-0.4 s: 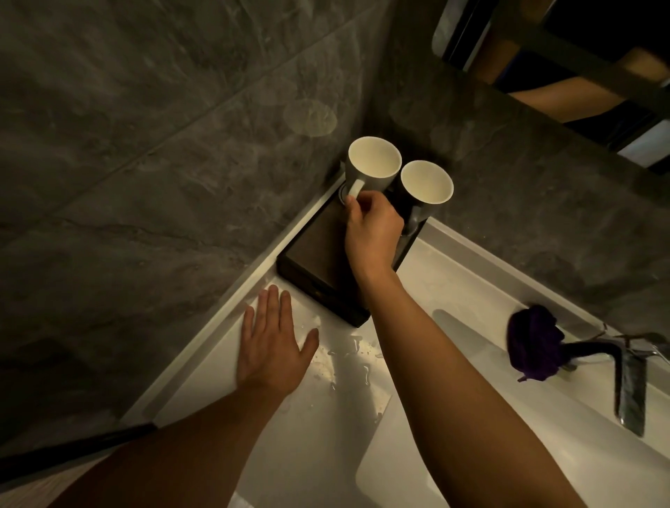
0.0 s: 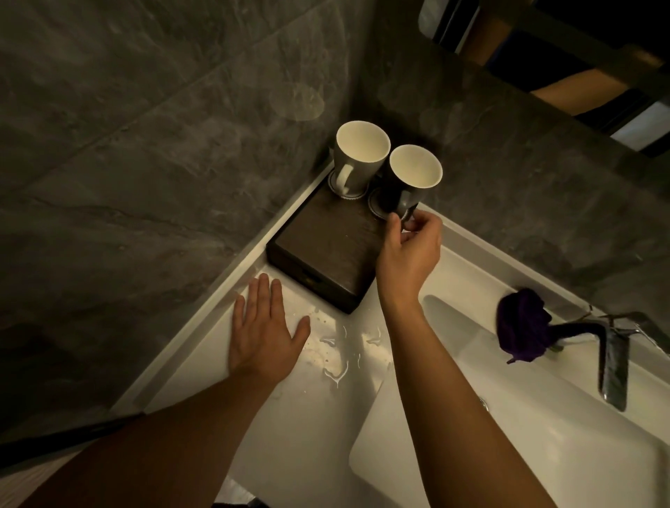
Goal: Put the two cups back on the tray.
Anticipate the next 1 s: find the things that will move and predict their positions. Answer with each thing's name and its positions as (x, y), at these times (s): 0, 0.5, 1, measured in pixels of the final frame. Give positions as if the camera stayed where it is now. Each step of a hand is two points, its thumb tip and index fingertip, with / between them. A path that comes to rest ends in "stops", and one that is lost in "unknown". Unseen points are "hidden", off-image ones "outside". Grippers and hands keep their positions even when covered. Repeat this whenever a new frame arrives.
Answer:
right hand: (396, 213)/(407, 211) (396, 208)/(402, 201) (387, 204)/(395, 200)

